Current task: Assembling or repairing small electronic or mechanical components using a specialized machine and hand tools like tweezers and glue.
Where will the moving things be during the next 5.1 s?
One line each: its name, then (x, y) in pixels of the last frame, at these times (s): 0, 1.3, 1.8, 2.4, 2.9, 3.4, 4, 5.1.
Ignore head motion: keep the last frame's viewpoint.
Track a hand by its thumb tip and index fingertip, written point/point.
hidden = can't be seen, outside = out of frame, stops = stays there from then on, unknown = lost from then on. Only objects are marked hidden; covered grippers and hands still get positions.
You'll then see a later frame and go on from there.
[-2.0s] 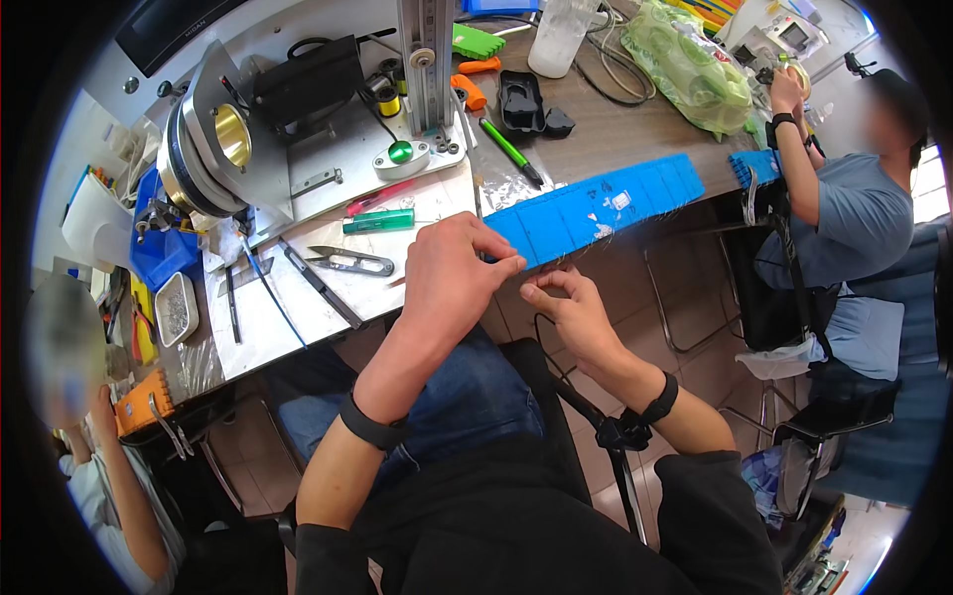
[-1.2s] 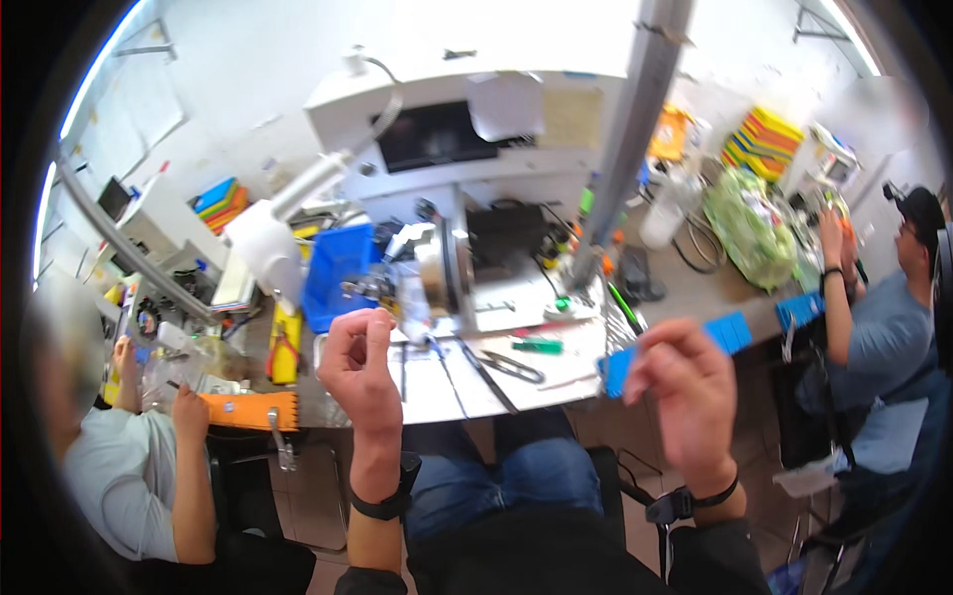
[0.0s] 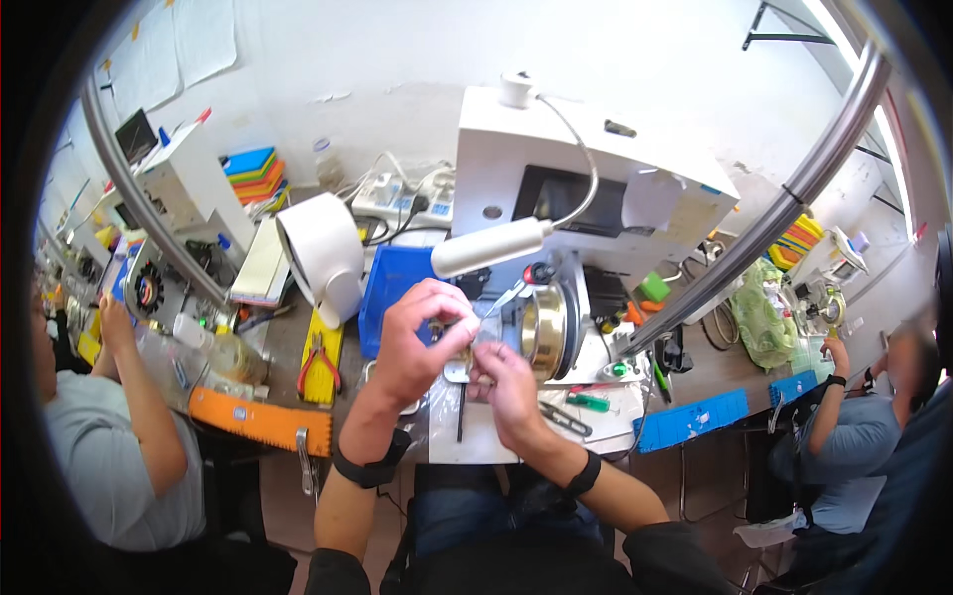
small metal fishing hook: hidden hidden hidden (390, 376) (388, 375) (384, 375) (469, 399) (480, 315)
short thin fishing line: (476, 336) (481, 345) (491, 384) (498, 394) (497, 397) (494, 402) (473, 402) (499, 386)
left hand: (472, 321)/(469, 319) (545, 240)/(553, 268) (397, 386)/(391, 373) (389, 381)/(383, 377) (386, 380)/(384, 380) (383, 376)/(376, 375) (464, 405)/(461, 397) (479, 320)/(477, 318)
right hand: (478, 346)/(471, 349) (478, 342)/(473, 345) (495, 384)/(489, 391) (504, 394)/(498, 400) (503, 398)/(497, 404) (500, 402)/(494, 408) (478, 403)/(466, 405) (511, 388)/(501, 393)

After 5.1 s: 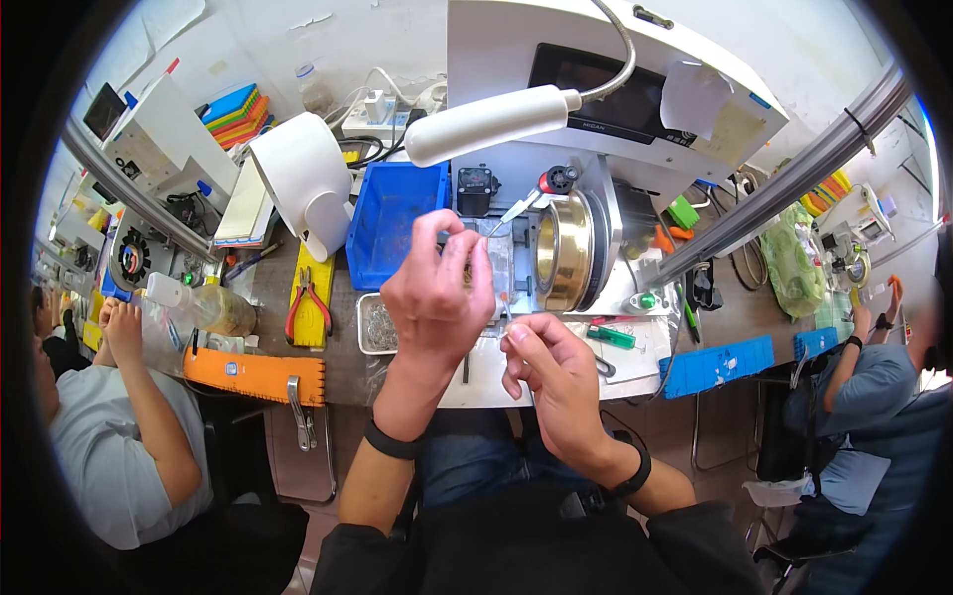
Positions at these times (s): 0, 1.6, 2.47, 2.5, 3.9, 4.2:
short thin fishing line: (505, 326) (488, 251) (492, 247) (491, 248) hidden hidden
left hand: (479, 246)/(476, 243) (459, 284)/(452, 278) (464, 276)/(453, 282) (463, 276)/(452, 282) (467, 294)/(453, 285) (627, 433)/(630, 422)
right hand: (519, 328)/(506, 335) (504, 247)/(495, 249) (493, 240)/(492, 246) (493, 240)/(491, 246) (569, 363)/(555, 378) (725, 347)/(722, 353)

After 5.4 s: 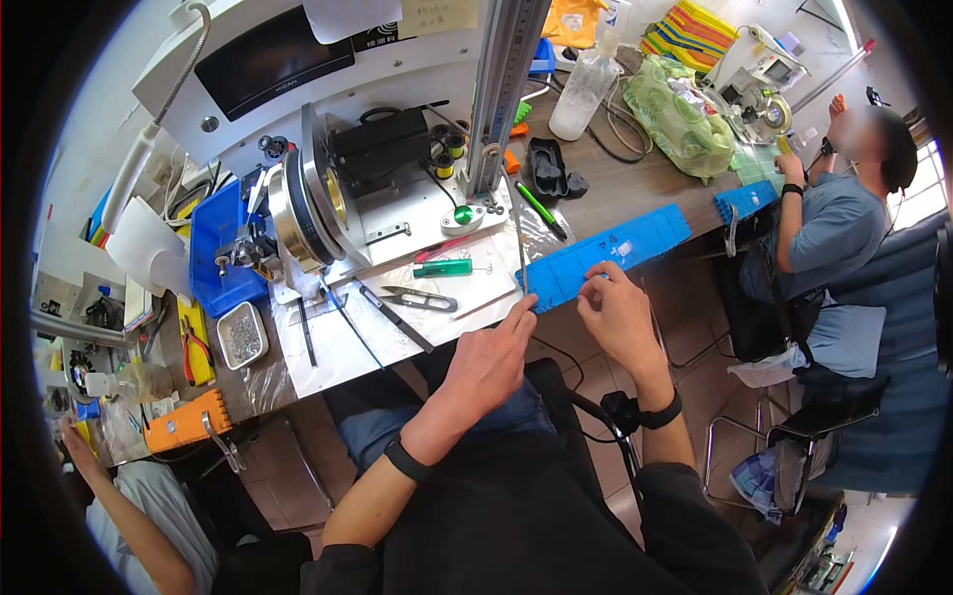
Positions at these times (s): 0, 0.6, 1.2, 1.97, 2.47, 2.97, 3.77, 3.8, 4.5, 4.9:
long thin fishing line: (585, 292) (580, 295) (522, 347) (298, 348) (379, 243) (175, 387) (494, 141) (490, 156) (498, 167) (413, 190)
left hand: (513, 348)/(523, 325) (517, 349)/(524, 330) (470, 339)/(470, 314) (268, 336)/(302, 301) (328, 378)/(363, 349) (266, 337)/(273, 337) (273, 336)/(278, 338) (274, 336)/(279, 337) (277, 334)/(282, 335) (239, 323)/(237, 306)
right hand: (584, 301)/(589, 297) (581, 301)/(588, 299) (540, 338)/(542, 337) (326, 379)/(318, 343) (373, 148)/(359, 144) unknown

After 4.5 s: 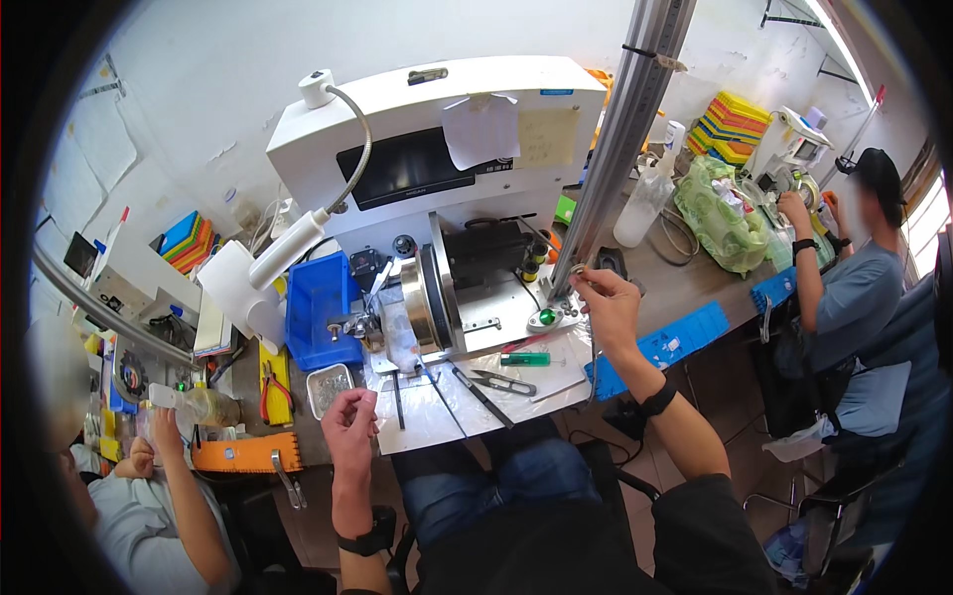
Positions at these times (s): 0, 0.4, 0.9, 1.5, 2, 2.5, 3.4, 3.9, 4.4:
long thin fishing line: (576, 275) (506, 289) hidden hidden hidden hidden hidden hidden hidden
left hand: (370, 395)/(372, 396) (341, 381)/(339, 366) (418, 309)/(423, 293) (318, 335)/(322, 320) (375, 342)/(366, 334) (377, 341)/(368, 338) (347, 302)/(359, 297) (360, 306)/(355, 302) (365, 333)/(361, 327)
right hand: (575, 279)/(576, 271) (511, 297)/(508, 287) (448, 305)/(436, 297) (483, 295)/(472, 308) (397, 379)/(389, 370) (367, 352)/(381, 310) (384, 337)/(392, 318) (384, 338)/(390, 324) (386, 312)/(383, 321)

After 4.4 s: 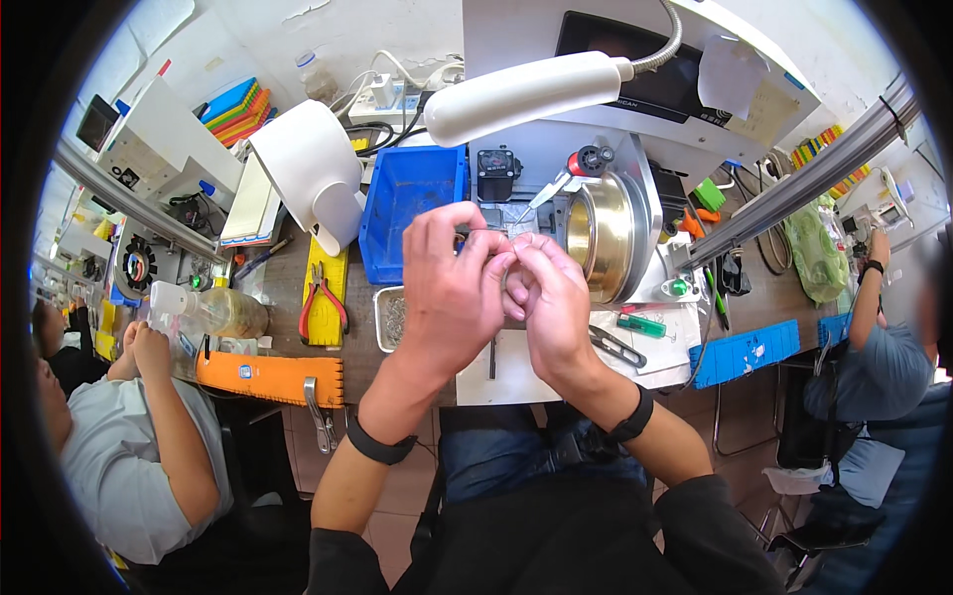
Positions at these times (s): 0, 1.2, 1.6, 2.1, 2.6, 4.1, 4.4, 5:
thin blue-handled brush: (554, 355) (554, 355) (554, 355) (550, 348) (546, 340) (538, 343) (561, 345) (578, 327)
left hand: (497, 254)/(495, 245) (597, 138)/(589, 145) (497, 210)/(508, 195) (494, 215)/(496, 208) (496, 266)/(513, 249) (489, 270)/(511, 254) stops
right hand: (526, 234)/(515, 243) (514, 249)/(509, 254) (516, 209)/(512, 215) (511, 260)/(508, 253) (558, 360)/(553, 347) (559, 356)/(541, 329) (554, 344)/(553, 315) (589, 344)/(577, 316)

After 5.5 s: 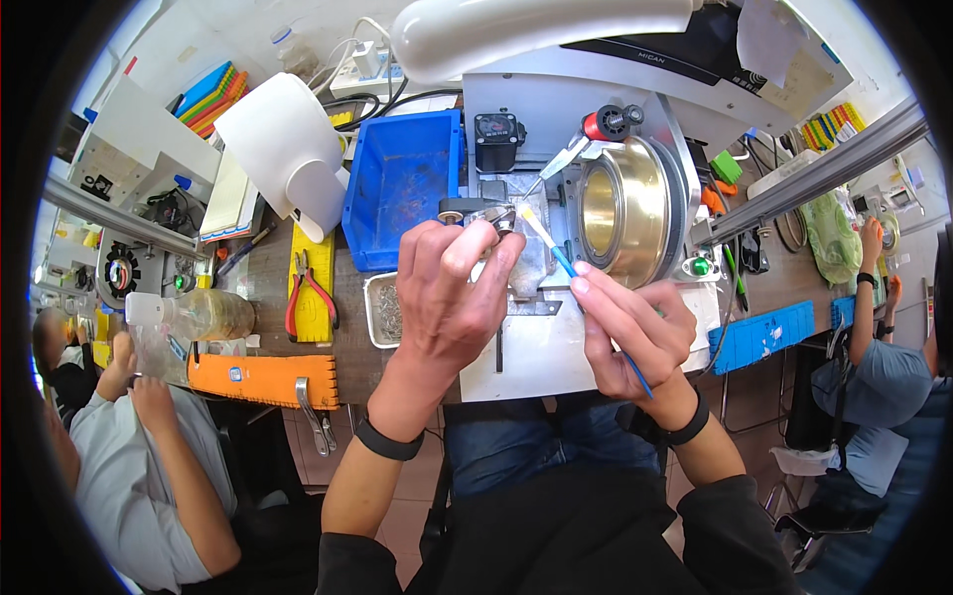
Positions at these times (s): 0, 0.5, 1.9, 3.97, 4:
thin blue-handled brush: (587, 297) (573, 317) (559, 318) stops
left hand: (496, 259)/(518, 238) (496, 257)/(516, 238) (492, 256)/(509, 240) (471, 225)/(511, 197) (472, 225)/(512, 196)
right hand: (604, 316)/(581, 284) (590, 339)/(572, 304) (695, 304)/(716, 272) (691, 302)/(702, 276) (691, 302)/(702, 275)

